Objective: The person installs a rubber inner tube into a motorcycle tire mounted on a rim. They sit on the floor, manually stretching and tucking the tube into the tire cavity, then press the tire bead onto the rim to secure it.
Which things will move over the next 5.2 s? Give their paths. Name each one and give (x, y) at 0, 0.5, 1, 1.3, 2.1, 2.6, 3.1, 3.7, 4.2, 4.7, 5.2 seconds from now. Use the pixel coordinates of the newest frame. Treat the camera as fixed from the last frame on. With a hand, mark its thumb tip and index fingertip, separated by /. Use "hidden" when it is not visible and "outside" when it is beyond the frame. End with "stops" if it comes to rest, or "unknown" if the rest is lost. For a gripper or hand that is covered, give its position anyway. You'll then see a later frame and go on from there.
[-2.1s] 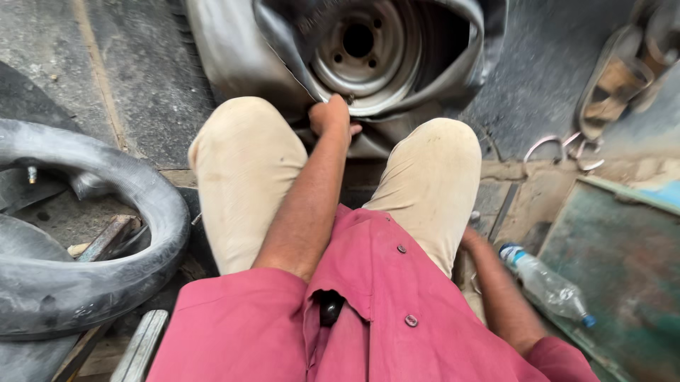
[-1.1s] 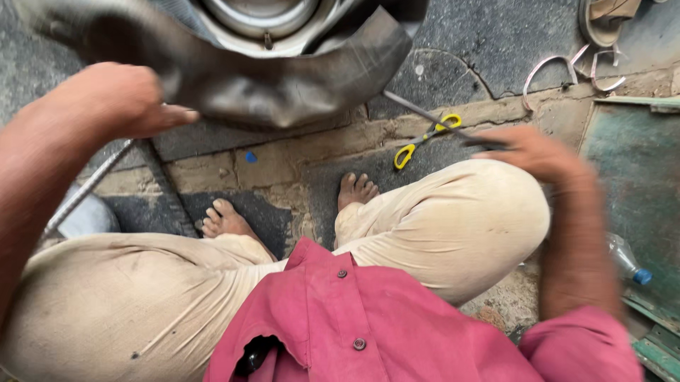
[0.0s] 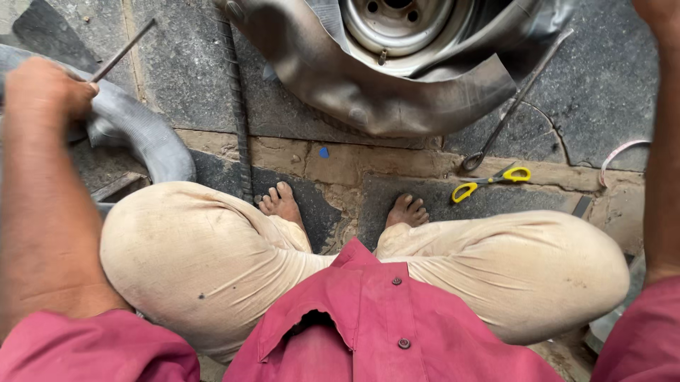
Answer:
small black tire on steel rim: (398, 16) (398, 16) (398, 16) (398, 16) (398, 16) (398, 16) (398, 16) (420, 17) (393, 24) (380, 35) (382, 33)
gray inner tube with blue stripe: (489, 32) outside outside outside outside outside outside outside (456, 1) outside (474, 22)
wide brownish-gray rubber liner: (367, 95) (337, 110) (315, 120) (303, 111) hidden hidden hidden (318, 44) (321, 78) (306, 53) outside
ribbed steel rod with flattened tip: (96, 80) (137, 59) stops

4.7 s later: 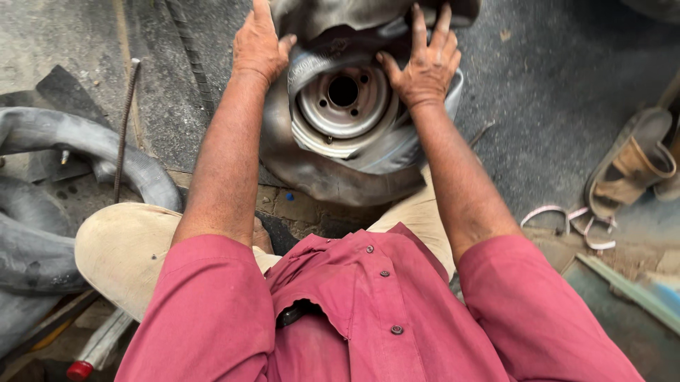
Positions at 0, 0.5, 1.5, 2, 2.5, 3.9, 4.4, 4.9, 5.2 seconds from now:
small black tire on steel rim: (342, 93) (344, 92) (336, 83) (339, 85) (352, 100) (327, 94) (338, 99) (344, 100) (340, 105)
gray inner tube with blue stripe: (377, 69) (406, 102) (397, 81) (407, 85) (431, 90) (402, 64) (423, 55) (431, 59) (416, 55)
wide brownish-gray rubber liner: (278, 106) (285, 49) (283, 61) (277, 73) (277, 73) outside (280, 35) (292, 28) (277, 33)
left hand: (291, 39)/(261, 4) (226, 5)/(237, 9) (196, 16)/(233, 61) (210, 41)/(247, 63) (224, 51)/(250, 75) (290, 183)/(296, 148) (300, 192)/(288, 162) (295, 187)/(301, 159) (296, 192)/(296, 168)
right hand: (380, 57)/(418, 6) (370, 69)/(419, 7) (381, 51)/(439, 0) (393, 63)/(417, 26) (335, 100)/(340, 77) (318, 158)/(335, 104) (340, 140)/(332, 123) (334, 163)/(331, 156) (355, 159)/(339, 134)

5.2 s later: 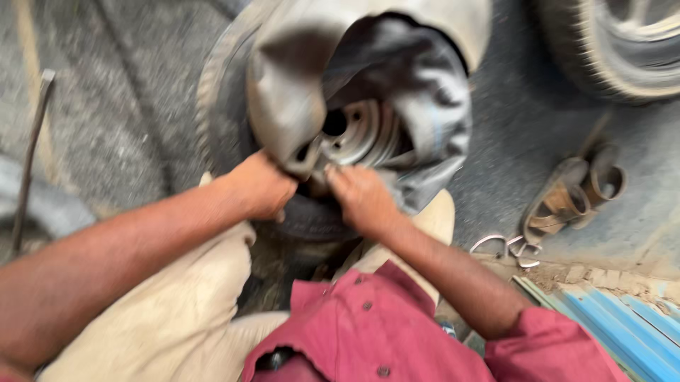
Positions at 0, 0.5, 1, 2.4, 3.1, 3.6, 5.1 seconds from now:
small black tire on steel rim: (324, 125) (328, 128) (329, 123) (341, 140) (341, 140) (353, 130) (340, 145)
gray inner tube with blue stripe: (420, 101) (430, 108) (447, 111) (445, 119) (449, 138) (458, 97) (483, 140)
wide brownish-gray rubber liner: (292, 69) (303, 75) (309, 62) (306, 86) (364, 90) (322, 57) (411, 41)
left hand: (275, 224)/(274, 195) (270, 215)/(272, 197) (272, 218)/(273, 194) (293, 109)/(239, 89) (359, 76)/(365, 28) (301, 93)/(267, 71) (300, 122)/(304, 115)
right hand: (342, 194)/(329, 167) (316, 190)/(314, 183) (303, 175)/(321, 141) (326, 179)/(324, 162) (378, 94)/(366, 86) (322, 97)/(340, 109) (297, 175)/(299, 137)

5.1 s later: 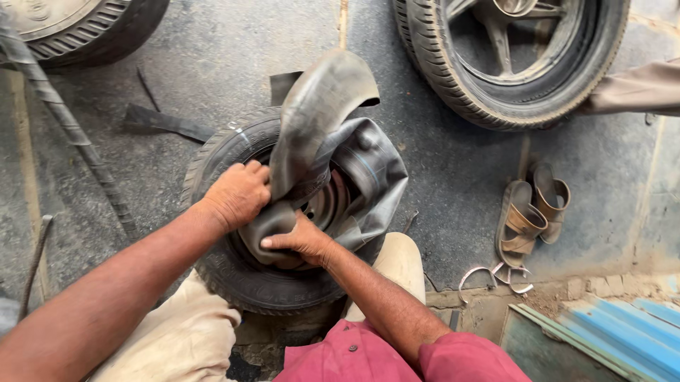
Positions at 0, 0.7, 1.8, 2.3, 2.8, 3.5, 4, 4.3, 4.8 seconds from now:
small black tire on steel rim: (287, 210) (278, 202) (273, 207) stops
gray inner tube with blue stripe: (367, 175) (348, 174) (359, 228) stops
wide brownish-gray rubber liner: (313, 122) (295, 147) (375, 157) (368, 151) stops
small gray rubber strip: hidden hidden (260, 189) (273, 194) (281, 196) (255, 188) (268, 189) (277, 209) (269, 200)
left hand: (259, 201)/(262, 195) (272, 214)/(260, 208) (308, 285)/(325, 258) (239, 164)/(227, 157) (257, 168)/(238, 130) (272, 228)/(262, 180) (280, 216)/(275, 187) (281, 223)/(251, 203) (240, 167)/(196, 132)
right hand: (264, 245)/(263, 213) (272, 245)/(277, 209) (310, 238)/(316, 237) (292, 192)/(306, 181) (295, 193)/(298, 193) (267, 209)/(270, 186) (273, 186)/(271, 177) (291, 194)/(286, 196) (284, 179)/(288, 168)

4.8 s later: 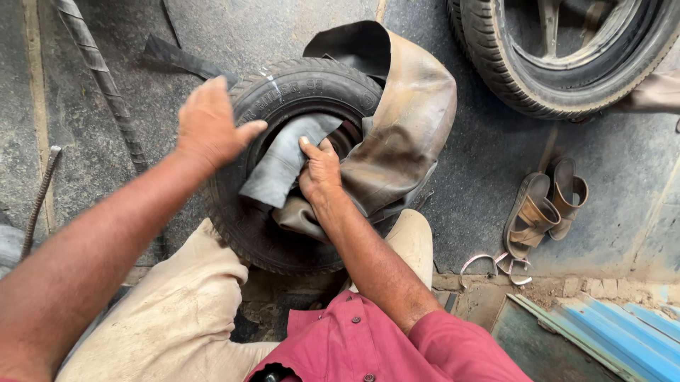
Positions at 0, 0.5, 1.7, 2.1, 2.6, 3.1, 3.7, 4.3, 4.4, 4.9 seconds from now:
gray inner tube with blue stripe: (404, 196) (404, 196) (404, 196) (404, 196) (404, 196) (404, 196) (392, 179) (389, 146) (390, 148) (408, 141)
wide brownish-gray rubber liner: (407, 122) (407, 122) (407, 122) (407, 122) (407, 122) (407, 122) (390, 132) (333, 106) (318, 112) (333, 78)
left hand: (262, 119)/(218, 75) (229, 122)/(221, 140) (225, 135)/(213, 155) (226, 133)/(212, 152) (227, 137)/(212, 152) (229, 136)/(200, 137) (309, 231)/(322, 178) (295, 153)/(278, 130) (286, 150)/(275, 133) (281, 173)/(271, 149)
right hand: (302, 139)/(307, 129) (301, 130)/(304, 121) (289, 141)/(295, 132) (273, 125)/(277, 120) (277, 126)/(277, 122) (285, 137)/(285, 121) (387, 171)/(390, 169) (332, 136)/(330, 130) (349, 158)/(347, 151) (315, 180)/(313, 159)

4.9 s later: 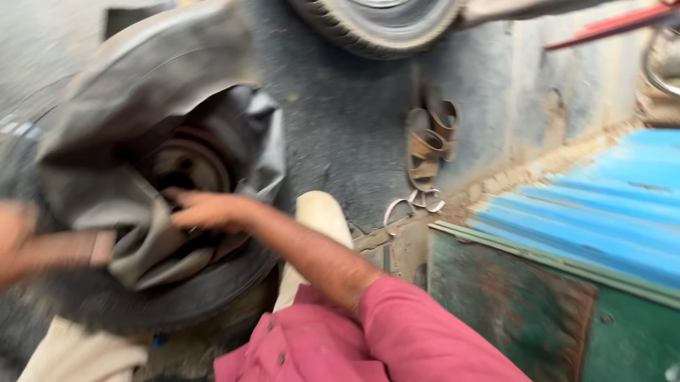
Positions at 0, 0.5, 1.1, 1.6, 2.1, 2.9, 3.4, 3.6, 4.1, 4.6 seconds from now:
small black tire on steel rim: (143, 196) (156, 204) (161, 208) (150, 209) (143, 209) (143, 211) (143, 211) (143, 211) (143, 211) (155, 202)
gray inner tube with blue stripe: (250, 149) (256, 154) (263, 152) (257, 152) (249, 148) (206, 131) (177, 154) (203, 176) (204, 170) (214, 150)
wide brownish-gray rubber liner: (133, 101) (128, 150) (135, 174) (132, 182) (113, 165) (67, 183) (94, 197) (145, 169) (126, 171) (128, 164)
left hand: (122, 238)/(96, 215) (136, 248)/(127, 252) (155, 310)/(139, 275) (149, 324)/(128, 300) (157, 318)/(133, 299) (78, 297)/(22, 311) (80, 219)/(98, 188) (139, 173)/(130, 155) (155, 178)/(125, 104) (125, 268)/(102, 264)
right hand: (178, 221)/(171, 194) (198, 241)/(170, 226) (172, 247)/(176, 222) (181, 261)/(175, 238) (173, 279)/(159, 258) (189, 211)/(183, 203) (162, 254)/(143, 237) (162, 262)/(159, 217) (147, 239)/(149, 212) (160, 223)/(162, 205)

